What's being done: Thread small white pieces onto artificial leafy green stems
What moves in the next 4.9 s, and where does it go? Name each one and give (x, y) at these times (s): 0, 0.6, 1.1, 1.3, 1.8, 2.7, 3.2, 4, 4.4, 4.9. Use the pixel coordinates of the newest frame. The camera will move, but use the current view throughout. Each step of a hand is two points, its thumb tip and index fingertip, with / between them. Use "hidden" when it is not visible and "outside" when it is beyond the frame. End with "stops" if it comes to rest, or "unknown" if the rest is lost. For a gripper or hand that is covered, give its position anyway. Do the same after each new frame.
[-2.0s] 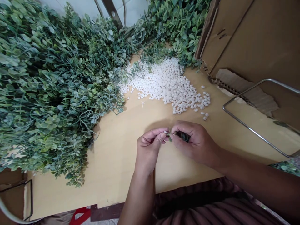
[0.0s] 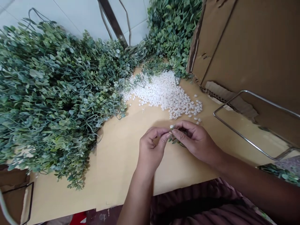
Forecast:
artificial green leafy sprig: (176, 136) (180, 133) (178, 135) (177, 134) (178, 135) (180, 134) (180, 135) (179, 133) (195, 154) (177, 139)
left hand: (169, 134)/(170, 133) (168, 119)/(167, 120) (159, 110)/(162, 109) (161, 117)/(161, 116) (170, 134)/(167, 132) (172, 136)/(166, 133) (173, 138)/(169, 136) (167, 135)/(165, 125) (164, 134)/(167, 135) (166, 135)/(167, 137)
right hand: (172, 131)/(173, 134) (178, 131)/(181, 138) (174, 135)/(180, 140) (174, 136)/(179, 140) (174, 136)/(181, 140) (174, 136)/(179, 139) (175, 137)/(178, 140) (174, 131)/(176, 132) (203, 134)/(206, 166) (170, 141)/(171, 134)

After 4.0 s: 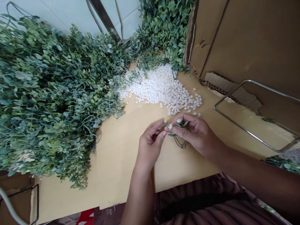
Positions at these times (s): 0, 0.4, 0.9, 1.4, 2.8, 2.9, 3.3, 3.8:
artificial green leafy sprig: (177, 130) (195, 152) (175, 136) (186, 138) (181, 140) stops
left hand: (166, 132)/(163, 122) (162, 132)/(165, 132) (164, 133)/(165, 135) (166, 117)/(166, 114) (167, 128)/(166, 126) stops
right hand: (172, 128)/(175, 129) (203, 131)/(206, 165) (168, 138)/(170, 131) (176, 127)/(185, 135) (172, 133)/(178, 142) (171, 133)/(180, 142) (172, 133)/(174, 141) (174, 132)/(176, 141)

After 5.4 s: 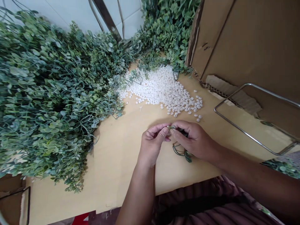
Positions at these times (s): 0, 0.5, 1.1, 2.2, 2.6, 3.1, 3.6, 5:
artificial green leafy sprig: hidden hidden (75, 113) (157, 128) (190, 134) (193, 143) (190, 142) (186, 147)
small artificial green sprig: hidden hidden (97, 106) (152, 130) (159, 125) (118, 122) (122, 122) (122, 122)
left hand: (172, 128)/(171, 125) (123, 121)/(122, 114) (96, 117)/(94, 116) (145, 142)/(146, 140) (161, 141)/(162, 127) (147, 121)/(148, 114) (158, 108)/(159, 108) (179, 136)/(175, 133)

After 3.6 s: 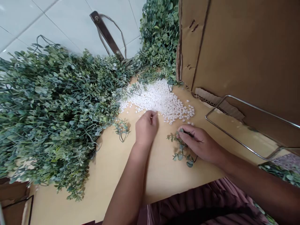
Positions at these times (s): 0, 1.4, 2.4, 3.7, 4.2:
artificial green leafy sprig: (182, 148) (179, 152) (175, 150) (175, 145) (176, 149)
left hand: (155, 116)/(156, 117) (172, 142)/(169, 139) (175, 142)/(172, 140) (165, 133)/(163, 134) (160, 134)/(159, 135)
right hand: (178, 131)/(183, 141) (175, 142)/(175, 148) (176, 141)/(178, 149) (176, 141)/(172, 142) (174, 140)/(178, 139)

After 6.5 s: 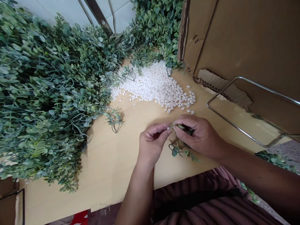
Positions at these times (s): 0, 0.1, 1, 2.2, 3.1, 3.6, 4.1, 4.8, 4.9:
artificial green leafy sprig: (180, 141) (180, 141) (179, 142) (182, 131) (168, 123) (173, 123) (179, 134) (179, 136) (178, 138)
left hand: (175, 131)/(171, 127) (175, 131)/(171, 127) (173, 131)/(169, 126) (170, 131)/(168, 123) (163, 131)/(157, 132) (166, 131)/(168, 137) (167, 129)/(168, 139) (175, 137)/(177, 137) (159, 125)/(161, 123)
right hand: (175, 127)/(175, 133) (176, 127)/(175, 133) (176, 129)/(175, 134) (179, 117)/(180, 123) (172, 138)/(171, 127) (176, 128)/(180, 129) (185, 124)/(186, 148) (176, 131)/(174, 132) (177, 137)/(174, 138)

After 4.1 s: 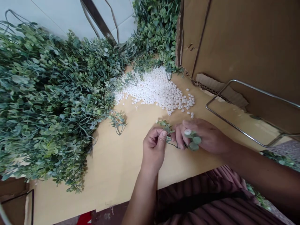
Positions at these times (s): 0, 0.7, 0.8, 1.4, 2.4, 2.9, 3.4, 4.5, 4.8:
artificial green leafy sprig: (178, 134) (179, 136) (177, 139) (180, 150) (175, 140) stops
left hand: (168, 130)/(168, 140) (174, 138)/(177, 138) (159, 126)/(162, 124) (167, 115)/(170, 115) (164, 131)/(162, 127) (170, 134)/(167, 131) (170, 135)/(169, 132) (171, 136)/(174, 134) (174, 135)/(175, 133)
right hand: (182, 124)/(185, 147) (176, 132)/(174, 133) (176, 137)/(174, 138) (172, 146)/(172, 147) (173, 133)/(167, 137) (172, 135)/(171, 139) (174, 134)/(176, 140) (177, 134)/(180, 141) (177, 135)/(179, 142)

